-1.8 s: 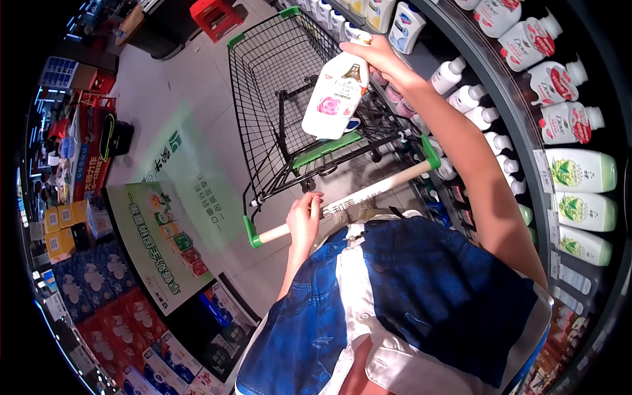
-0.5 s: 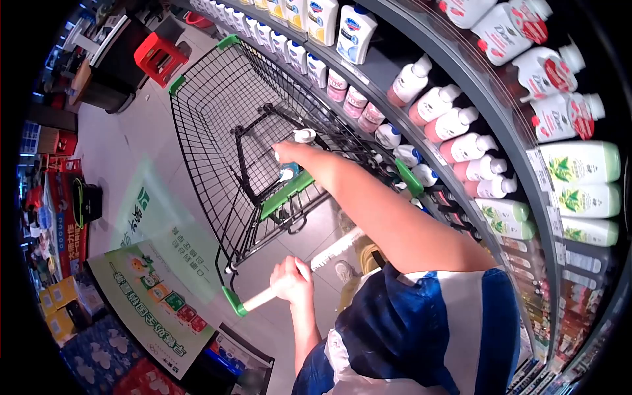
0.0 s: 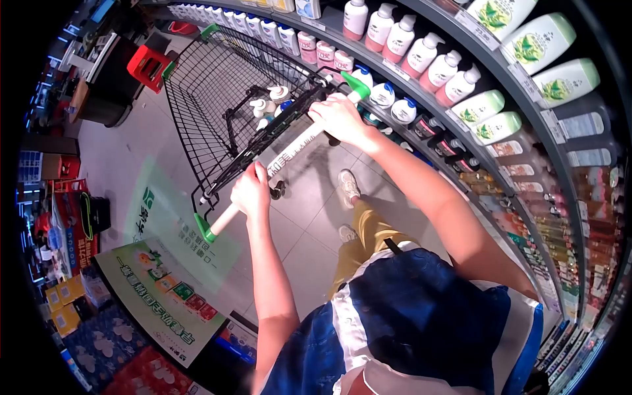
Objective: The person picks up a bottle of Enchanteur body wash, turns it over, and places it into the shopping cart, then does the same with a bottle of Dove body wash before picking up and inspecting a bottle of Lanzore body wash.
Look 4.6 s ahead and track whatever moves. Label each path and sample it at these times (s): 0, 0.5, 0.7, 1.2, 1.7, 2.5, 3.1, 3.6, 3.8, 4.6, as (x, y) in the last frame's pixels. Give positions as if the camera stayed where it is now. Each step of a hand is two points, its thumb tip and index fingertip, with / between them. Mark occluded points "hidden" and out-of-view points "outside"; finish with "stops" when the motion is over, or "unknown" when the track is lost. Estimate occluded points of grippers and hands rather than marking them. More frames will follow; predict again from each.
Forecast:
black wire shopping cart with green trim: (242, 114) (274, 137) (296, 148) (346, 199) (355, 217) (302, 158) (294, 137) (289, 128) (287, 134) (293, 170)
white Dove bottle with blue pump: (404, 111) (404, 111) (404, 111) (404, 111) (404, 111) (404, 111) (401, 106) (404, 104) (409, 106) (461, 165)
left hand: (258, 163)/(258, 176) (273, 190)/(274, 200) (287, 208)/(289, 218) (319, 254)/(325, 261) (335, 268)/(339, 275) (293, 249)/(303, 258) (293, 244)/(303, 254) (290, 242)/(300, 253) (285, 247)/(293, 258) (284, 245)/(288, 238)
right hand: (312, 115)/(318, 117) (328, 136)/(338, 144) (345, 154)/(354, 162) (383, 204)/(389, 209) (400, 221)/(406, 226) (412, 136)/(420, 121) (399, 105)/(405, 101) (410, 107)/(417, 98) (413, 110)/(418, 99) (468, 163)/(476, 153)

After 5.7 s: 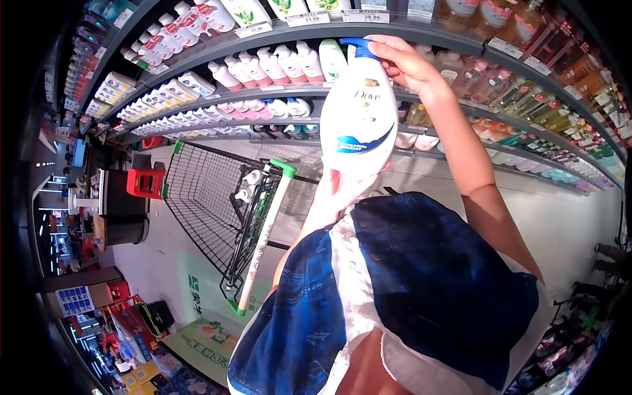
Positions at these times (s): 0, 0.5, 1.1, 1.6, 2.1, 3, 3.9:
white Dove bottle with blue pump: (359, 117) (352, 117) (360, 127) (359, 131) (356, 130) (360, 126) (373, 129)
right hand: (366, 44)/(360, 50) (365, 49)/(356, 60) (378, 57)/(361, 60) (377, 61)/(361, 65) (378, 61)/(361, 66) (382, 56)/(366, 58) (397, 63)/(378, 63)

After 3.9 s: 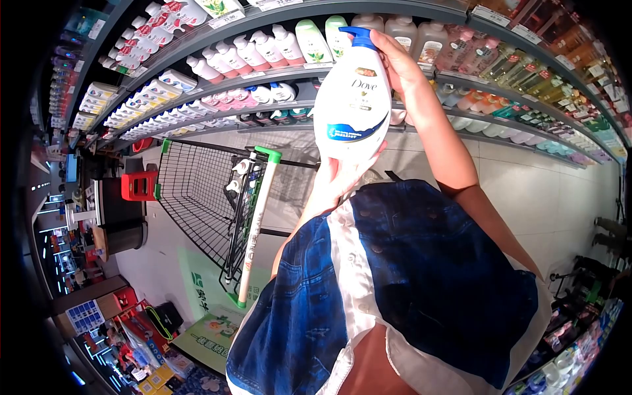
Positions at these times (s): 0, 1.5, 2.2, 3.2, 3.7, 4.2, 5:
right hand: (372, 33)/(354, 36) (375, 37)/(356, 38) (384, 41)/(361, 42) (378, 38)/(360, 37) (384, 46)/(367, 51) (380, 48)/(353, 57) (372, 50)/(350, 61)

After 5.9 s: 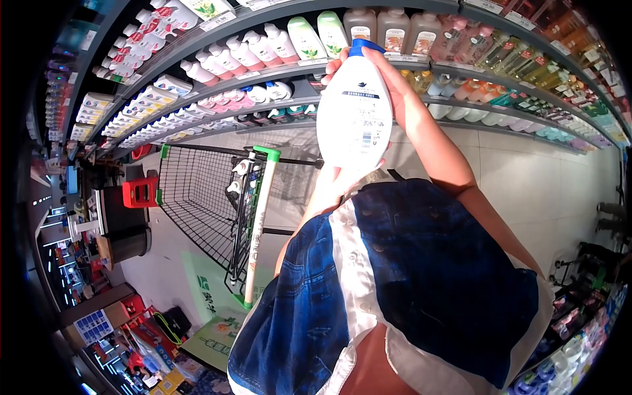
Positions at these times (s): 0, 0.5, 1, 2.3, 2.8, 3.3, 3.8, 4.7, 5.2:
white Dove bottle with blue pump: (354, 112) (359, 116) (358, 117) (365, 111) (362, 110) (362, 111) (357, 115) (341, 125) (308, 154)
left hand: (337, 140)/(340, 117) (338, 142)/(342, 119) (337, 145)/(342, 122) (343, 141)/(349, 121) (344, 141)/(351, 120) (344, 141)/(353, 122) (340, 142)/(351, 124) (328, 157)/(344, 139) (299, 176)/(325, 163)
right hand: (371, 51)/(341, 59) (373, 56)/(351, 65) (374, 55)/(345, 64) (383, 48)/(356, 55) (380, 47)/(353, 57) (380, 48)/(351, 57) (372, 51)/(343, 60) (369, 75)/(326, 68) (318, 135)/(295, 105)

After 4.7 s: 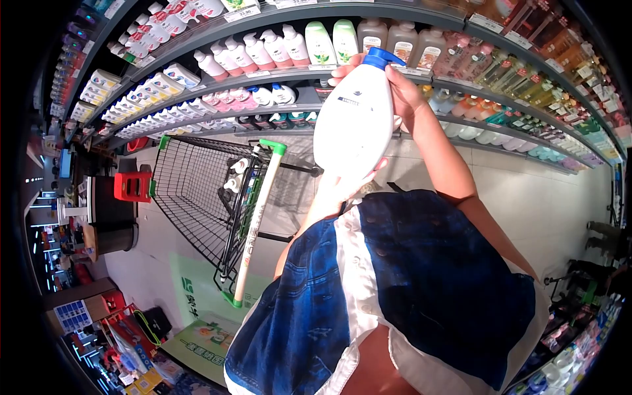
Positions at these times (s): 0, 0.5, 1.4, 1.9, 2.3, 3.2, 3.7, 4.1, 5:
black wire shopping cart with green trim: (212, 199) (212, 199) (211, 194) (199, 194) (202, 190) (227, 206) (241, 209) (258, 211) (320, 218)
white Dove bottle with blue pump: (354, 118) (330, 135) (199, 141) (229, 173) (252, 179) (349, 159) stops
left hand: (341, 146)/(355, 132) (310, 163)/(336, 152) (239, 238)/(249, 247) (254, 242)/(260, 248) (252, 248)/(264, 253) (252, 252)/(261, 259) (270, 260)/(275, 265) (293, 260)/(298, 265) (349, 265)/(357, 269)
right hand: (390, 69)/(350, 61) (344, 113)/(320, 89) (174, 127)/(179, 119) (210, 171)/(207, 161) (232, 170)/(236, 169) (291, 195)/(292, 185) (309, 200)/(312, 190) (337, 199)/(338, 190) (409, 208)/(407, 199)

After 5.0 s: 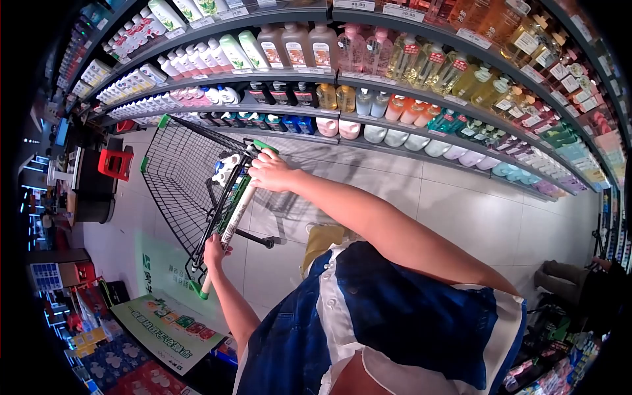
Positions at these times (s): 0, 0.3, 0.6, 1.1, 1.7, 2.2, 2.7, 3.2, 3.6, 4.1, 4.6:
black wire shopping cart with green trim: (197, 188) (212, 189) (228, 190) (242, 180) (240, 168) (230, 159) (224, 158) (221, 155) stops
clear pink Lanzore body wash bottle: (377, 53) (377, 53) (377, 53) (377, 53) (377, 53) (365, 57) (365, 61) (361, 58) (333, 57) (350, 91) (348, 101)
left hand: (215, 233)/(225, 241) (231, 231)/(242, 241) (251, 225)/(261, 237) (273, 222)/(282, 231) (271, 214)/(278, 224) (269, 211)/(274, 216) (263, 212)/(268, 215) (260, 216)/(263, 215) (262, 157)/(272, 153) (332, 112)/(363, 114) (332, 124)/(361, 127)
right hand: (253, 185)/(257, 177) (274, 183)/(278, 174) (294, 174)/(300, 168) (318, 166)/(322, 161) (344, 78)/(345, 74) (339, 35)/(348, 29) (342, 39)/(350, 31) (342, 45)/(350, 36) (331, 38)/(339, 25) (359, 19)/(362, 22) (363, 31)/(360, 34)

